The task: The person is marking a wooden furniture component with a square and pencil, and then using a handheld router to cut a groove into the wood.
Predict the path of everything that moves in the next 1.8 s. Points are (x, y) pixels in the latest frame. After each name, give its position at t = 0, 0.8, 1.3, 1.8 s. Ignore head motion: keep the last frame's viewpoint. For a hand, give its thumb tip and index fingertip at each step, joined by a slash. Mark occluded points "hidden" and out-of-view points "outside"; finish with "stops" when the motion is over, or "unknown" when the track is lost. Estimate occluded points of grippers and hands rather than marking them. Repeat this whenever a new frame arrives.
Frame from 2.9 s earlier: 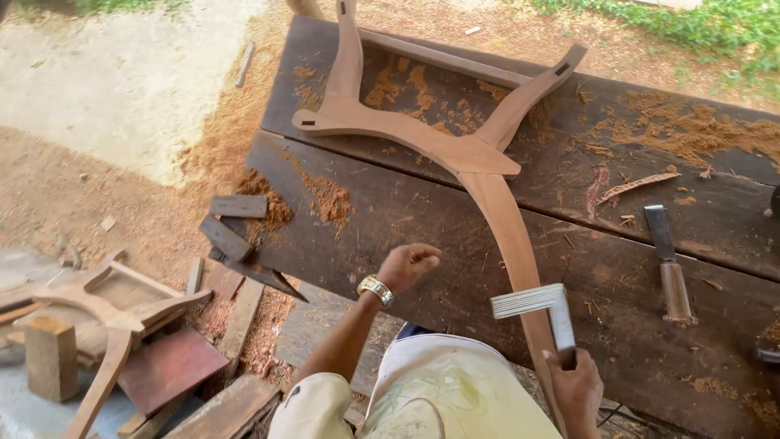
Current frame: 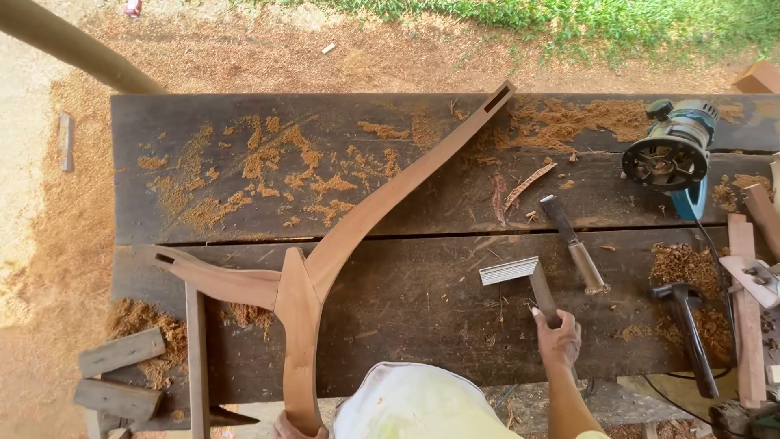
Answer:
curved wooden chair side frame: (299, 299) (302, 283) (363, 267) (385, 265)
left hand: (322, 425)/(285, 409) (332, 389)/(288, 376) (439, 348)/(406, 348) (336, 334)/(303, 311)
right hand: (533, 310)/(559, 310) (431, 357)/(433, 342) (457, 407)/(455, 365) (457, 367)/(465, 331)

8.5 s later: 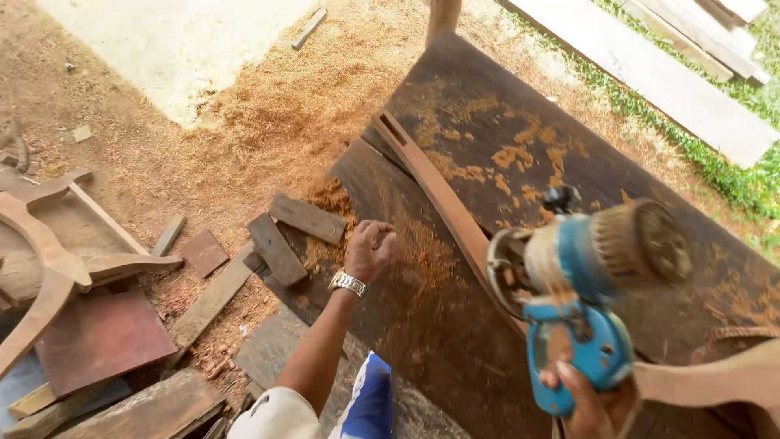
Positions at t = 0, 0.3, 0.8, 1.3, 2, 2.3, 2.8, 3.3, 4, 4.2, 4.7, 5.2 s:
blue handheld router: hidden (483, 157) (444, 128) (441, 127) (442, 126) (439, 124) (435, 127) stops
left hand: (394, 238)/(391, 233) (400, 186)/(387, 165) (415, 162)/(394, 144) (409, 155)/(396, 150) (413, 155)/(405, 149) (411, 154)/(403, 149) stops

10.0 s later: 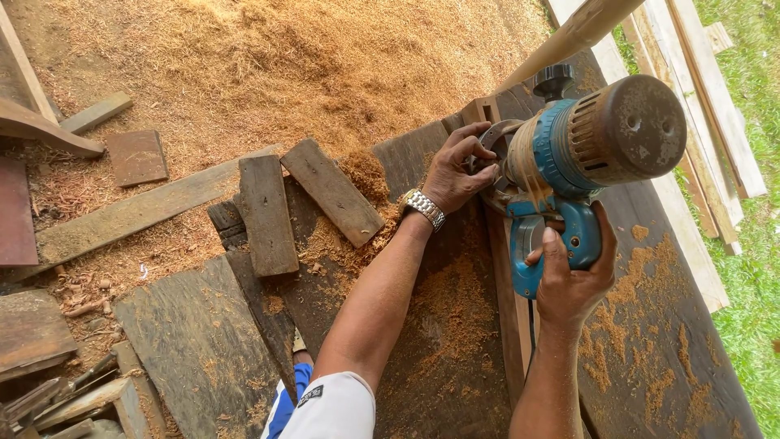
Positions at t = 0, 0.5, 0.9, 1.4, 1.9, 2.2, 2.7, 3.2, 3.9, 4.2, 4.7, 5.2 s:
blue handheld router: (565, 149) (564, 150) (565, 153) (568, 160) (572, 165) (571, 164) (566, 157) stops
left hand: (496, 169)/(488, 160) (494, 172)/(485, 163) (495, 173)/(486, 166) (498, 179)/(487, 171) (500, 186)/(490, 177) (499, 184)/(489, 176) (495, 178)/(486, 170) (492, 173)/(482, 167) (491, 171)/(481, 165) (492, 169)/(481, 164) (491, 169)/(481, 163) (493, 176)/(484, 168)
right hand: (552, 231)/(591, 203) (550, 234)/(590, 205) (553, 237)/(591, 207) (556, 245)/(594, 215) (558, 249)/(597, 222) (557, 248)/(595, 219) (554, 243)/(591, 213) (552, 239)/(589, 210) (549, 235)/(586, 206) (550, 234)/(586, 204) (548, 234)/(585, 204) (551, 240)/(589, 210)

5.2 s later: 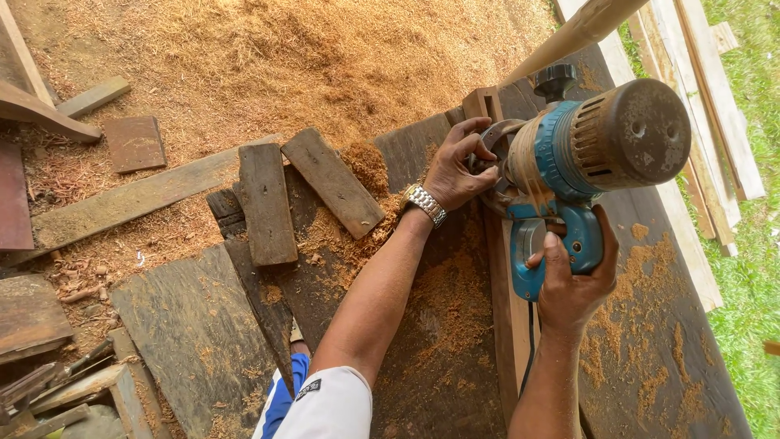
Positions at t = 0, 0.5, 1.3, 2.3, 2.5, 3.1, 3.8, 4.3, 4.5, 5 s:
blue handheld router: (567, 150) (570, 158) (570, 167) (555, 169) (547, 167) (527, 160) (503, 152) (488, 144) (482, 142) (469, 141)
left hand: (495, 171)/(486, 163) (498, 177)/(492, 169) (500, 185)/(494, 174) (486, 189)/(479, 179) (480, 188)/(474, 177) (462, 182)/(455, 170) (441, 177)/(435, 165) (427, 169)/(418, 161) (422, 168)/(415, 157) (411, 167)/(401, 157)
right hand: (552, 237)/(592, 207) (555, 244)/(595, 215) (556, 252)/(593, 226) (544, 256)/(581, 227) (537, 254)/(574, 224) (516, 249)/(554, 216) (497, 243)/(533, 207) (481, 235)/(518, 199) (476, 236)/(512, 198) (462, 237)/(482, 215)

